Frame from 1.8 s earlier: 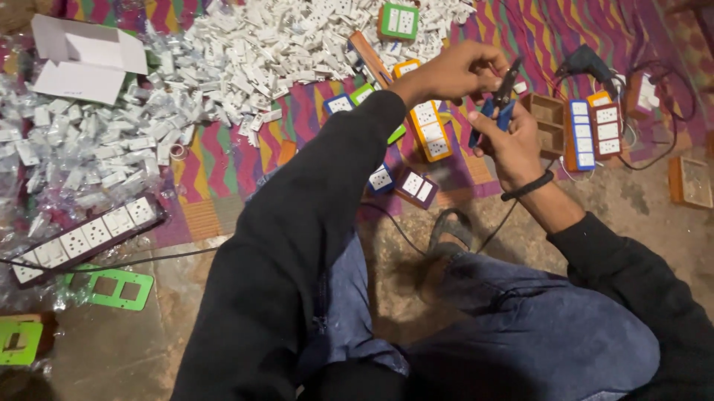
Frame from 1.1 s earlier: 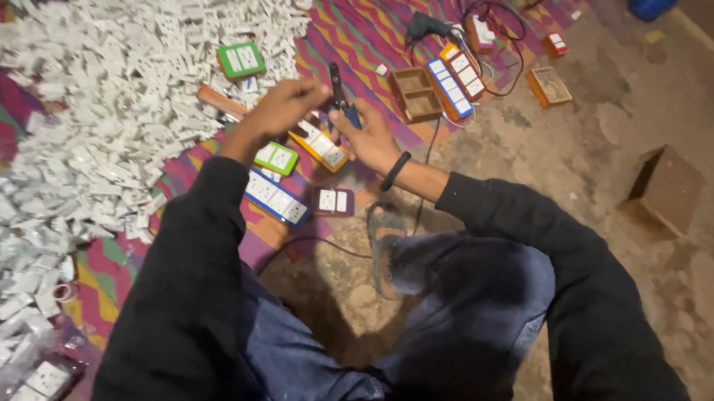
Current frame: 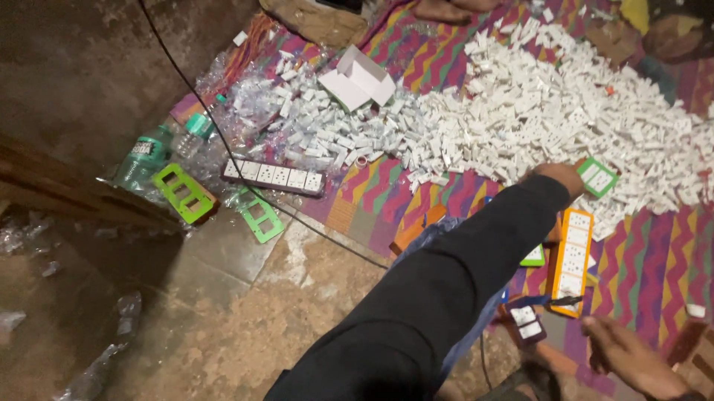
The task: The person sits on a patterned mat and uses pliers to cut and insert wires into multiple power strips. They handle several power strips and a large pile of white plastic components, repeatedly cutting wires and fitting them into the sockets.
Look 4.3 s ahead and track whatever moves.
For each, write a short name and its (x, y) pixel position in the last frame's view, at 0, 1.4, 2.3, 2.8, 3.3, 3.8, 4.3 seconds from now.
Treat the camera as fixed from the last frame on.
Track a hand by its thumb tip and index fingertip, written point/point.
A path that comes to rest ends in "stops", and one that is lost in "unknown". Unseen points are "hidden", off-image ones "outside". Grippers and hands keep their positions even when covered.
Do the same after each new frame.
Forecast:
blue-handled wire cutter pliers: (551, 302) (569, 265) (589, 286) (536, 330) (525, 331) (559, 315) (571, 301)
left hand: (586, 191)/(581, 181) outside/(667, 228) (706, 194)/(669, 204) (704, 200)/(661, 205) (704, 199)/(654, 218) (707, 197)/(657, 217) (706, 197)/(672, 205)
right hand: (589, 322)/(585, 333) (583, 302)/(583, 304) (591, 303)/(592, 309) (572, 328)/(574, 337) (571, 322)/(576, 332) (577, 319)/(581, 329) (594, 306)/(593, 324)

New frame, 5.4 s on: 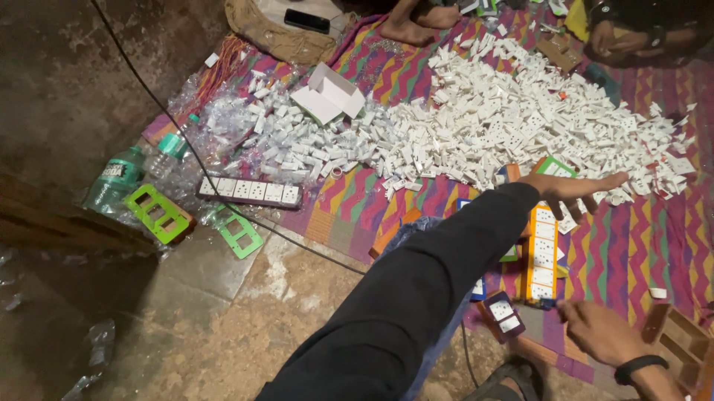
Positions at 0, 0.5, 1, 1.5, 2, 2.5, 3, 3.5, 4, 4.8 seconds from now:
blue-handled wire cutter pliers: (540, 303) (544, 287) (548, 285) (599, 232) (627, 221) (598, 264) (532, 339) (533, 320) (551, 282) (561, 273)
left hand: (644, 177)/(624, 187) (641, 176)/(624, 186) (631, 164)/(611, 210) (632, 167)/(619, 189) (632, 174)/(613, 208) (623, 174)/(620, 189) (619, 181)/(617, 187) (626, 177)/(612, 208) (632, 176)/(620, 196) (638, 181)/(614, 195)
right hand: (566, 299)/(569, 313) (574, 290)/(578, 301) (583, 293)/(582, 306) (626, 284)/(619, 296) (631, 283)/(619, 295) (618, 291)/(607, 302) (576, 313)/(582, 331) (573, 306)/(578, 318) (594, 300)/(590, 304) (606, 287)/(595, 293)

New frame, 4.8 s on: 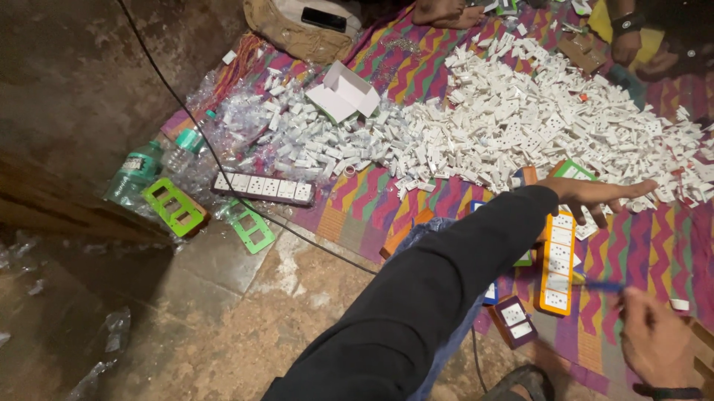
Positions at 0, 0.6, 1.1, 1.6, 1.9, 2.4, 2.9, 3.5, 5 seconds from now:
blue-handled wire cutter pliers: (580, 281) (601, 241) (640, 229) (647, 239) (568, 287) (581, 266) (620, 252) (607, 266) (568, 293)
left hand: (667, 187)/(640, 202) (674, 181)/(641, 215) (669, 176)/(644, 220) (665, 178)/(640, 221) (664, 180)/(639, 219) (661, 175)/(637, 217) (668, 216)/(630, 239) (584, 277)/(587, 278) (566, 311)/(568, 293)
right hand: (629, 298)/(616, 303) (637, 294)/(623, 289) (652, 297)/(642, 288) (657, 308)/(640, 313) (633, 299)/(621, 306) (655, 295)/(631, 302) (672, 297)/(650, 295) (642, 295)/(628, 292) (665, 301)/(635, 287)

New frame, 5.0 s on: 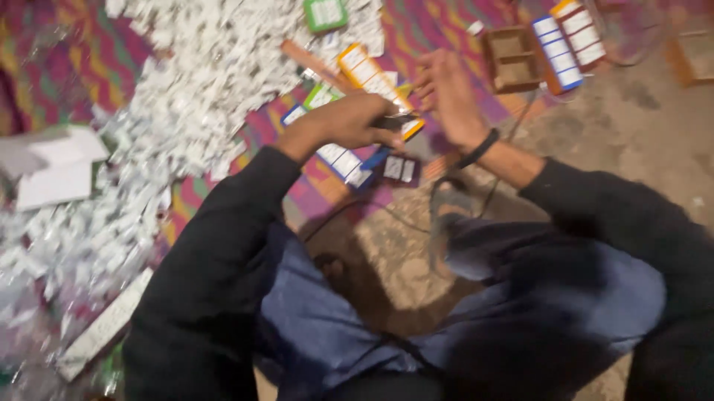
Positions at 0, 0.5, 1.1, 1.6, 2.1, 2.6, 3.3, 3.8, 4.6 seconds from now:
blue-handled wire cutter pliers: (388, 128) (411, 139) (418, 145) (397, 138) (384, 146) (384, 145) (375, 137) (382, 130) (376, 91)
left hand: (399, 144)/(390, 125) (425, 154)/(416, 147) (435, 155)/(428, 155) (416, 144)/(404, 140) (387, 168)/(388, 140) (385, 171)/(384, 151) (381, 168)/(387, 120) (378, 161)/(376, 132) (380, 125)/(357, 102)
right hand: (441, 63)/(421, 69) (426, 71)/(410, 75) (417, 77)/(414, 75) (405, 120)/(406, 104) (411, 137)/(420, 114) (406, 152)/(409, 126) (413, 132)/(409, 124) (422, 127)/(419, 122) (396, 114)/(412, 83)

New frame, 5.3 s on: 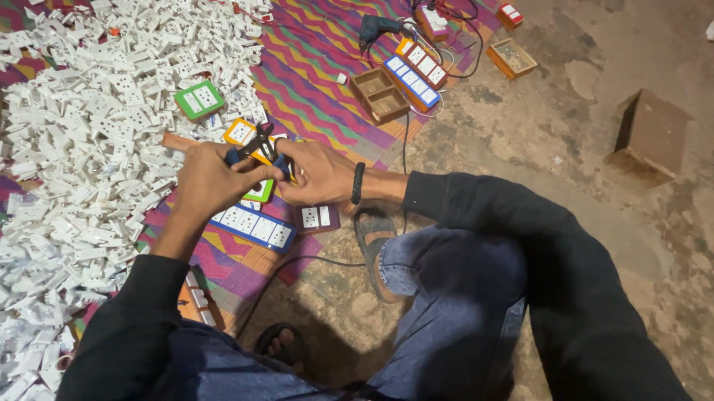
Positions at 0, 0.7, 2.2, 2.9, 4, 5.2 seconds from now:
blue-handled wire cutter pliers: (261, 148) (256, 178) (271, 176) (259, 147) (258, 161) (268, 169)
left hand: (275, 174)/(233, 185) (241, 192)/(241, 169) (256, 184)/(249, 180) (248, 161)/(244, 140) (237, 164)/(236, 144) (240, 170)/(237, 158)
right hand: (285, 187)/(289, 168) (291, 191)/(274, 172) (286, 164)/(283, 163) (290, 138)/(287, 138) (292, 144)/(291, 147) (291, 150)/(290, 150)

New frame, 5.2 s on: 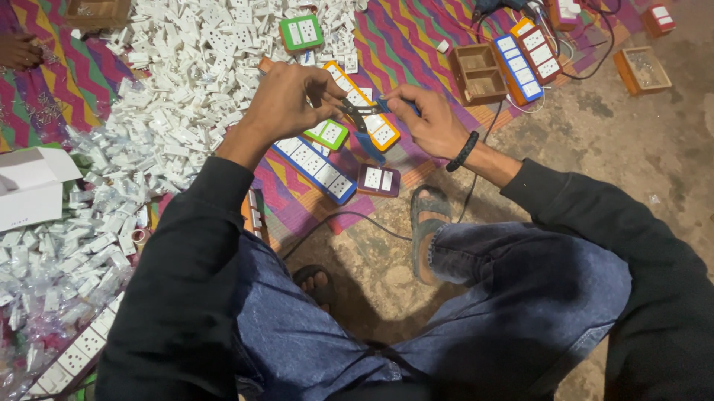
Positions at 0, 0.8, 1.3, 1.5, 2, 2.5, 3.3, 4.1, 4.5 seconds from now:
blue-handled wire cutter pliers: (361, 116) (363, 117) (361, 114) (367, 116) (375, 150) (360, 141) (351, 135) (377, 144) (377, 148)
left hand: (335, 109)/(337, 96) (338, 115)/(336, 104) (337, 106)/(339, 97) (337, 111)/(331, 103) (342, 120)/(338, 115) (342, 141)/(344, 128) (336, 135)/(337, 127) (359, 133)/(370, 128) (357, 138)/(366, 135)
right hand: (390, 103)/(387, 103) (391, 104)/(388, 103) (392, 102)/(390, 104) (390, 102)/(388, 104) (373, 160)/(367, 148) (376, 138)/(361, 135) (380, 126)/(365, 119) (390, 162)/(358, 131) (389, 161)/(361, 143)

